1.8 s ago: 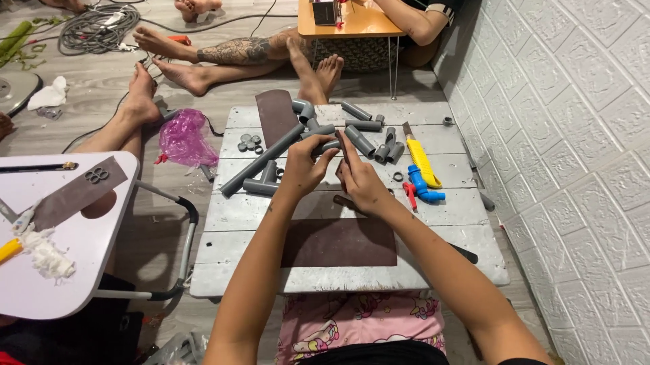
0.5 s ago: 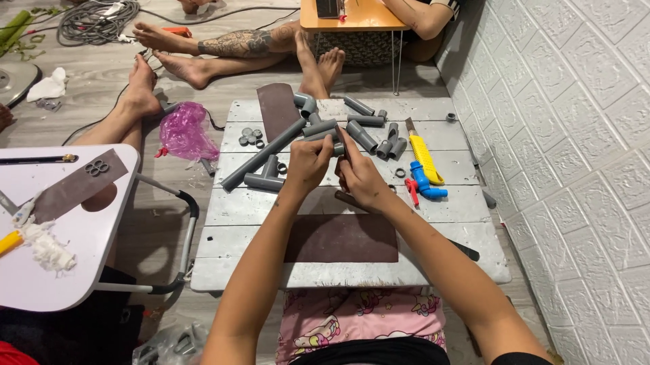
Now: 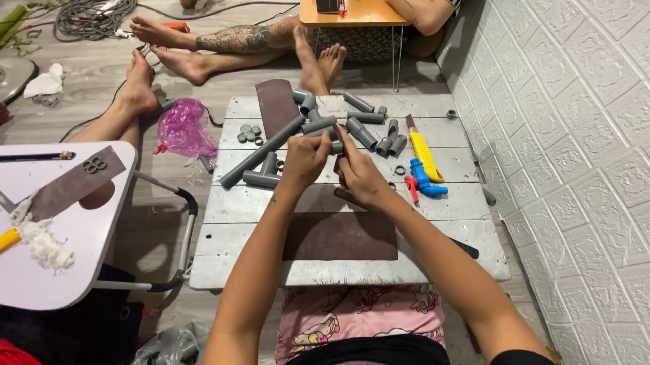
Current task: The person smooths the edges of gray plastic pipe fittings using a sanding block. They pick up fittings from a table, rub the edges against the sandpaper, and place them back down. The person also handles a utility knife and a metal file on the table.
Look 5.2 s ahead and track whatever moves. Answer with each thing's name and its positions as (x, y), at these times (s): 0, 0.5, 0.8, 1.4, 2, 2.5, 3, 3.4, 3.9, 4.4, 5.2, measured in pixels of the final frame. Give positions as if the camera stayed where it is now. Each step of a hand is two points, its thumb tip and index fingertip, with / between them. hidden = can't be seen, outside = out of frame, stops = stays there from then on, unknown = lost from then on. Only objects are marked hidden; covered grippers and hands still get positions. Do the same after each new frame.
short gray pipe piece: (334, 147) (329, 137) (333, 133) (336, 137) (334, 131) (312, 112) (331, 205) (375, 181) (388, 204) (391, 216) (386, 217)
small folded brown sandpaper: (340, 143) (341, 150) (355, 133) (355, 136) (351, 140) (338, 147) (357, 149) stops
left hand: (326, 132)/(318, 166) (320, 125)/(312, 155) (338, 130)/(333, 131) (346, 139)/(345, 128) (341, 134)/(340, 126) (320, 113)/(314, 105) (335, 217)/(337, 190) (347, 189)/(344, 161) (348, 233)/(346, 217) (367, 242)/(363, 232) (368, 230)/(354, 209)
right hand: (345, 159)/(336, 124) (341, 167)/(336, 128) (357, 151)/(351, 112) (353, 153)/(349, 115) (347, 159)/(346, 122) (341, 169)/(330, 134) (357, 208)/(343, 201) (373, 194)/(364, 181) (383, 225)/(376, 206) (379, 238)/(375, 216) (385, 226)/(383, 212)

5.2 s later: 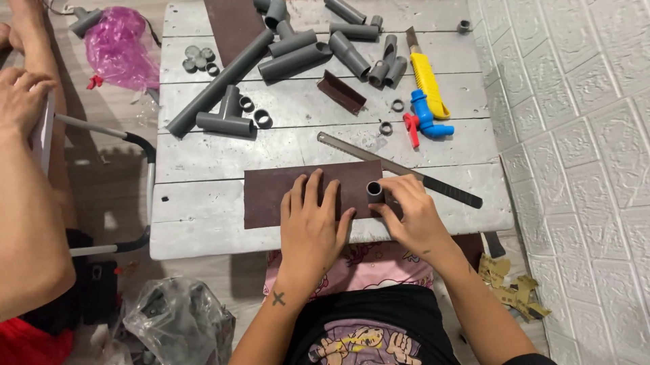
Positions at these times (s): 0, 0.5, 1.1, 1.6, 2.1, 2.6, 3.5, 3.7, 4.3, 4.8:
short gray pipe piece: (375, 192) (376, 198) (372, 184) (360, 169) (405, 186) (406, 216) (354, 184) (354, 174) (350, 167) (353, 181)
flat brown sandpaper sheet: (314, 195) (314, 195) (314, 195) (314, 195) (289, 209) (300, 200) (328, 200) stops
left hand: (353, 208)/(336, 182) (357, 207)/(331, 177) (360, 209)/(333, 178) (359, 209)/(332, 180) (327, 218)/(300, 198) (320, 220)/(297, 191) (352, 227)/(330, 157) stops
right hand: (373, 202)/(372, 186) (367, 204)/(364, 191) (368, 191)/(361, 178) (358, 177)/(355, 162) (397, 206)/(388, 182) (381, 244)/(389, 212) (350, 194)/(343, 177) (345, 186)/(344, 169) (343, 181)/(341, 167) (344, 192)/(345, 178)

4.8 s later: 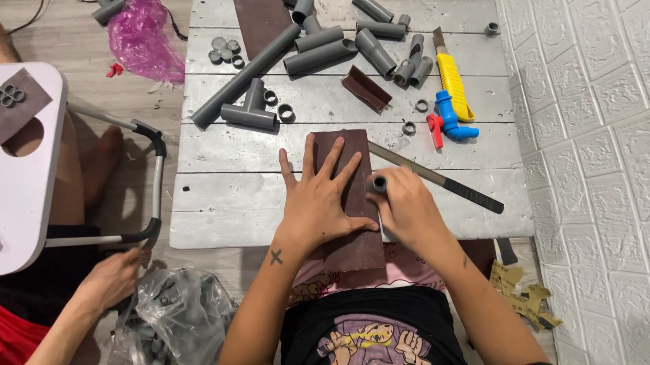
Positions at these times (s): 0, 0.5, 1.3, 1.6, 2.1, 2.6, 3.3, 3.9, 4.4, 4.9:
short gray pipe piece: (378, 185) (380, 187) (380, 182) (385, 162) (398, 199) (398, 199) (413, 177) (412, 175) (381, 191) (381, 197)
left hand: (375, 229)/(356, 157) (376, 231)/(357, 157) (377, 234)/(358, 161) (377, 236)/(358, 155) (245, 140)/(290, 84) (137, 97)/(183, 11) (360, 208)/(367, 182) (380, 214)/(361, 178) (391, 239)/(355, 175) (389, 239)/(355, 173)
right hand: (368, 195)/(370, 180) (372, 196)/(373, 185) (375, 199)/(379, 181) (376, 177)/(380, 150) (378, 205)/(392, 161) (361, 41)/outside (402, 189)/(408, 154) (408, 187)/(407, 147) (383, 192)/(369, 175) (384, 199)/(367, 179)

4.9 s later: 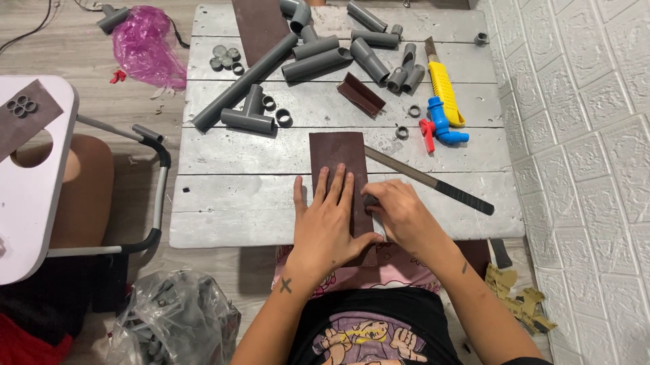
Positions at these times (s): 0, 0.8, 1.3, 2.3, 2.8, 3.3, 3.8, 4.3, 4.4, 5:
short gray pipe piece: (371, 201) (361, 184) (362, 182) (363, 192) (371, 200) (371, 204) (368, 193) (365, 191) (358, 172) (362, 195)
left hand: (380, 242)/(347, 178) (380, 240)/(346, 175) (379, 238)/(346, 175) (376, 238)/(343, 175) (381, 238)/(345, 174) (379, 238)/(346, 176) (381, 239)/(346, 175) (377, 238)/(346, 174) (378, 236)/(345, 173) (376, 235)/(339, 156)
right hand: (374, 203)/(358, 184) (362, 187)/(352, 167) (362, 185)/(351, 166) (362, 190)/(349, 175) (368, 201)/(357, 184) (372, 204)/(358, 187) (372, 194)/(357, 176) (367, 191)/(352, 174) (359, 174)/(348, 156) (363, 196)/(352, 179)

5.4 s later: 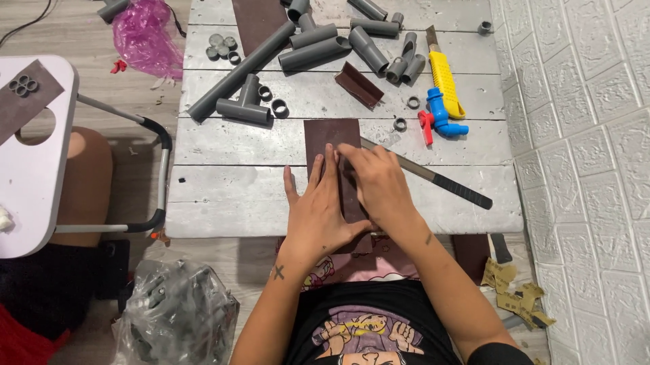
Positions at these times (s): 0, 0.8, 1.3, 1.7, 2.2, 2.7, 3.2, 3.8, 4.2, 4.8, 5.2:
short gray pipe piece: (347, 167) (370, 161) (431, 172) (422, 180) (400, 195) (400, 195) (400, 195) (400, 195) (400, 195) (404, 185) (406, 184)
left hand: (370, 229)/(327, 148) (379, 232)/(328, 144) (221, 133)/(196, 93) (253, 136)/(237, 136) (193, 153)/(231, 97) (234, 88)/(302, 69) (341, 73)/(343, 4) (350, 210)/(352, 195) (343, 193)/(344, 184) (340, 191)/(342, 181) (293, 180)/(299, 181)
right hand: (353, 166)/(335, 145) (366, 170)/(363, 146) (406, 187)/(432, 153) (409, 192)/(418, 162) (385, 211)/(400, 168) (299, 138)/(275, 104) (444, 218)/(506, 125) (420, 217)/(434, 171) (400, 206)/(413, 168) (401, 194)/(402, 173) (440, 196)/(445, 162)

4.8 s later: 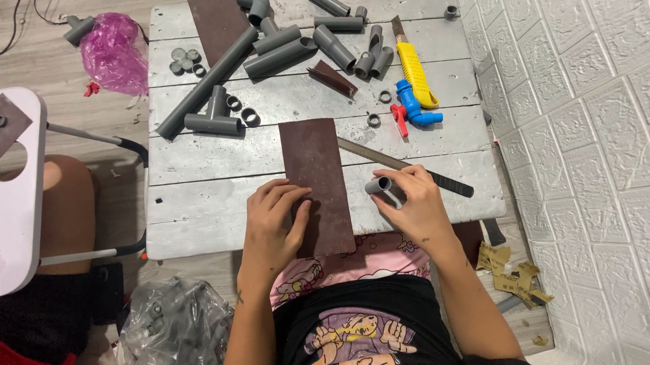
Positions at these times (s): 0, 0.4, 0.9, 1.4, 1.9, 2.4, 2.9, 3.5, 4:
short gray pipe piece: (378, 186) (378, 185) (378, 186) (377, 184) (376, 167) (350, 159) (344, 170) (349, 170) (343, 153)
left hand: (309, 201)/(312, 191) (262, 195)/(269, 195) (327, 209)/(325, 179) (347, 215)/(330, 176) (342, 204)/(340, 195) (341, 204)/(326, 172) (332, 215)/(322, 166) (350, 215)/(322, 167) (352, 216)/(323, 167)
right hand: (376, 195)/(374, 174) (413, 194)/(413, 160) (378, 202)/(375, 170) (367, 199)/(369, 176) (368, 186)/(359, 143) (344, 176)/(340, 144) (343, 181)/(335, 160) (344, 182)/(341, 165) (337, 162)/(339, 150)

